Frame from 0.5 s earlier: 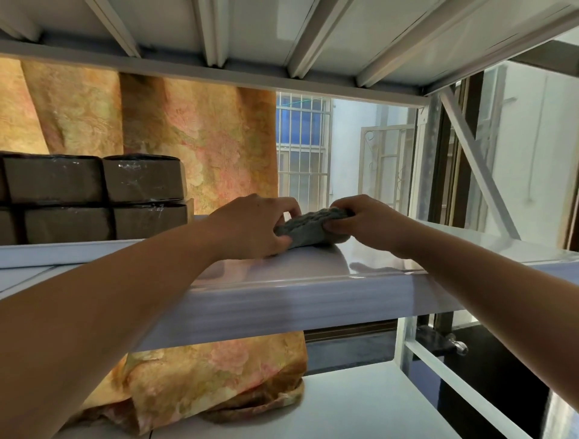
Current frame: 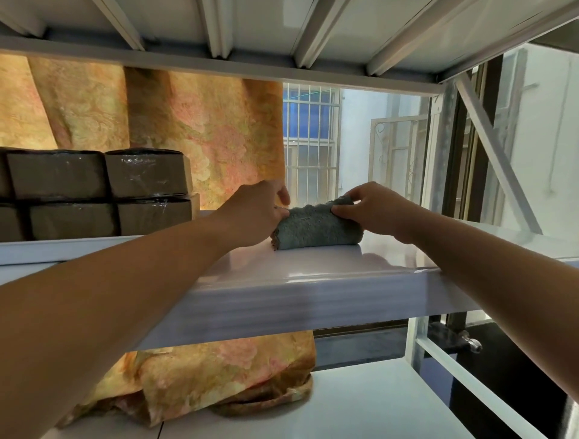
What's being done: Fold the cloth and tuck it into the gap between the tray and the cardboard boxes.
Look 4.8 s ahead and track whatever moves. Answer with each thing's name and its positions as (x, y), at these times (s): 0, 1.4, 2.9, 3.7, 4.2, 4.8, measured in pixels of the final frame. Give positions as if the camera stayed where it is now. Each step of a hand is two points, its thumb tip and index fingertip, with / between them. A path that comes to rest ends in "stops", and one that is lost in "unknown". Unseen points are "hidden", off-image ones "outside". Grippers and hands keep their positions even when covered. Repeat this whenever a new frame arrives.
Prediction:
gray-green cloth: (317, 226) (314, 236) (291, 190) (216, 209) (215, 218) (214, 221)
left hand: (291, 209)/(290, 205) (294, 202)/(293, 204) (252, 153)/(271, 148) (202, 188)/(193, 156) (195, 185)/(194, 161) (194, 186)/(191, 170)
right hand: (330, 206)/(335, 213) (334, 222)/(332, 232) (291, 191)/(274, 191) (211, 188)/(214, 193) (216, 205)/(209, 208) (221, 206)/(215, 207)

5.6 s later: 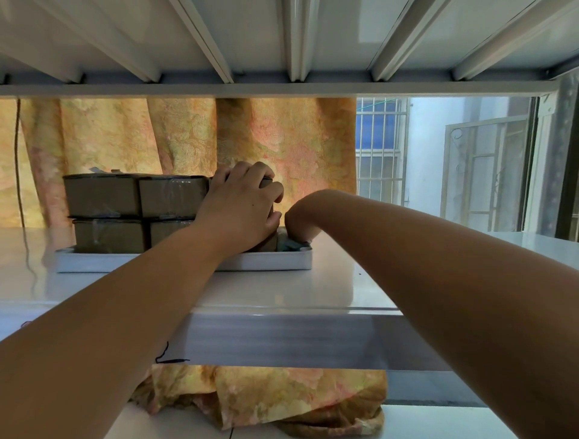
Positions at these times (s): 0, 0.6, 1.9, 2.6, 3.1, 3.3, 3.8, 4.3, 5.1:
gray-green cloth: (290, 242) (290, 243) (289, 240) (291, 240) (359, 243) (391, 243) (410, 238) stops
shallow white tray: (184, 262) (184, 262) (184, 262) (184, 262) (268, 259) (303, 256) (322, 256) (320, 257) (325, 254)
stack of taped cardboard boxes: (174, 218) (174, 218) (174, 218) (174, 218) (249, 215) (284, 215) (305, 216) (307, 215) (309, 214)
left hand: (277, 205)/(275, 193) (275, 205)/(272, 194) (276, 206)/(273, 196) (278, 208)/(274, 198) (290, 207)/(293, 159) (283, 187)/(274, 149) (253, 169)/(233, 164) (267, 259)/(241, 223) (263, 255)/(256, 210)
right hand: (296, 229)/(296, 240) (293, 228)/(294, 235) (297, 236)/(299, 238) (288, 237)/(296, 230) (359, 236)/(366, 240) (400, 235)/(403, 251) (412, 211)/(410, 206) (396, 189)/(405, 195) (393, 210)/(395, 215)

